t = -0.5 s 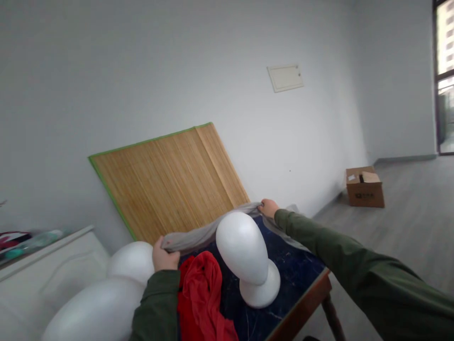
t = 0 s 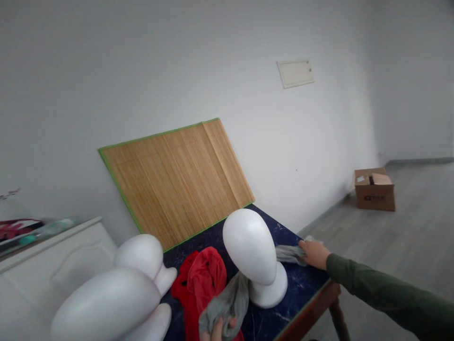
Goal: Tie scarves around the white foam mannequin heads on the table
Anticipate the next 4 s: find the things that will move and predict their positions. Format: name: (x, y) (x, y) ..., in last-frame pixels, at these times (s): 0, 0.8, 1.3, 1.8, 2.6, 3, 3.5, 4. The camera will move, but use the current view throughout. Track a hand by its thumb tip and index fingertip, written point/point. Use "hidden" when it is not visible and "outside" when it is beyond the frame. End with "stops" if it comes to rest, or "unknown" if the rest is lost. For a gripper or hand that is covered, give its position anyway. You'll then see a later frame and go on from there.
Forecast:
gray scarf: (231, 301) (273, 308) (279, 319) (273, 312) (278, 329) (281, 319) (275, 319) (269, 327)
left hand: (219, 310)/(215, 315) (280, 334)/(284, 308) (255, 317)/(265, 316) (272, 318)/(272, 306) (268, 314)/(266, 306) (254, 297)/(248, 291) (252, 294)/(243, 287) (250, 311)/(255, 297)
right hand: (302, 259)/(299, 251) (276, 314)/(268, 307) (283, 290)/(270, 303) outside/(262, 310) (282, 308)/(276, 320) (294, 306)/(288, 306) (304, 323)/(285, 297) (288, 297)/(285, 296)

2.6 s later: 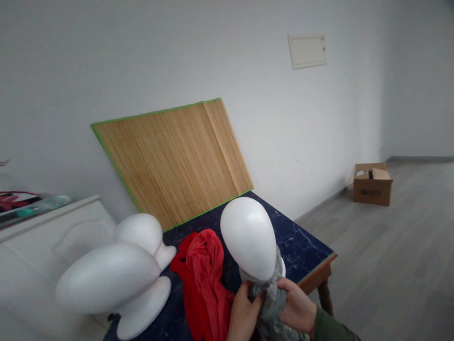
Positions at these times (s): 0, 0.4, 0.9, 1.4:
gray scarf: (270, 303) (273, 295) (268, 295) (261, 301)
left hand: (262, 290)/(260, 284) (249, 275)/(243, 270) (247, 272)/(239, 267) (244, 287)/(250, 276)
right hand: (275, 285)/(269, 296) (286, 285)/(281, 284) (294, 299)/(278, 277) (281, 277)/(278, 276)

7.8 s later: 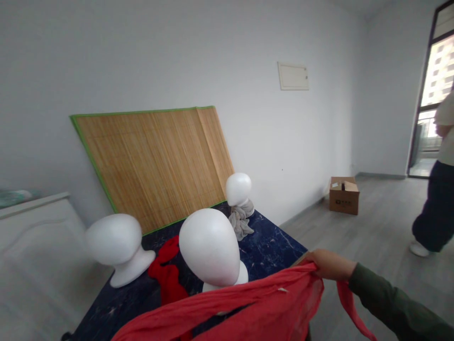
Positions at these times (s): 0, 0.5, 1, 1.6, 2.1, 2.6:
coral red sheer scarf: (252, 305) (198, 243) (174, 262) (228, 304) (224, 301) (222, 300)
right hand: (313, 273)/(300, 274) (265, 167)/(267, 181) (234, 246)/(240, 252) (244, 281)/(249, 265) (237, 306)/(226, 289) (235, 303)/(235, 303)

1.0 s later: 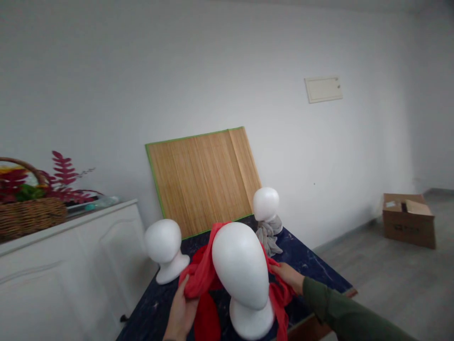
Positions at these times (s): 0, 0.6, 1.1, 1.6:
coral red sheer scarf: (207, 268) (256, 326) (251, 321) (250, 319)
left hand: (193, 275)/(196, 267) (245, 321)/(250, 315) unknown
right hand: (262, 262)/(268, 270) (273, 304)/(277, 287) (265, 331)/(253, 309) (263, 327)/(263, 328)

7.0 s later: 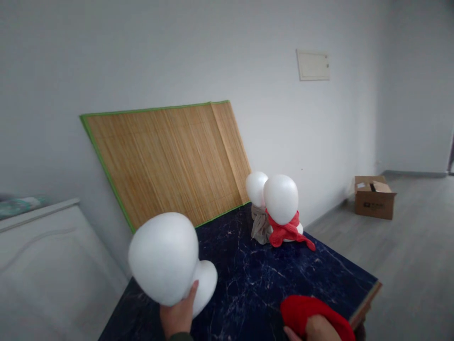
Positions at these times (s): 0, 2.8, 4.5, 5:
white foam mannequin head: (170, 264) outside stops
left hand: (191, 280)/(175, 278) outside unknown

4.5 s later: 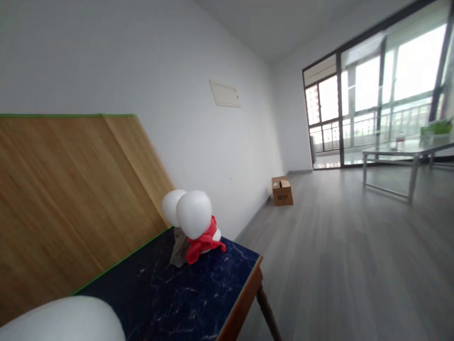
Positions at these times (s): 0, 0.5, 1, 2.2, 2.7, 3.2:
white foam mannequin head: (67, 322) (67, 322) (67, 322) (67, 322) (67, 322) outside

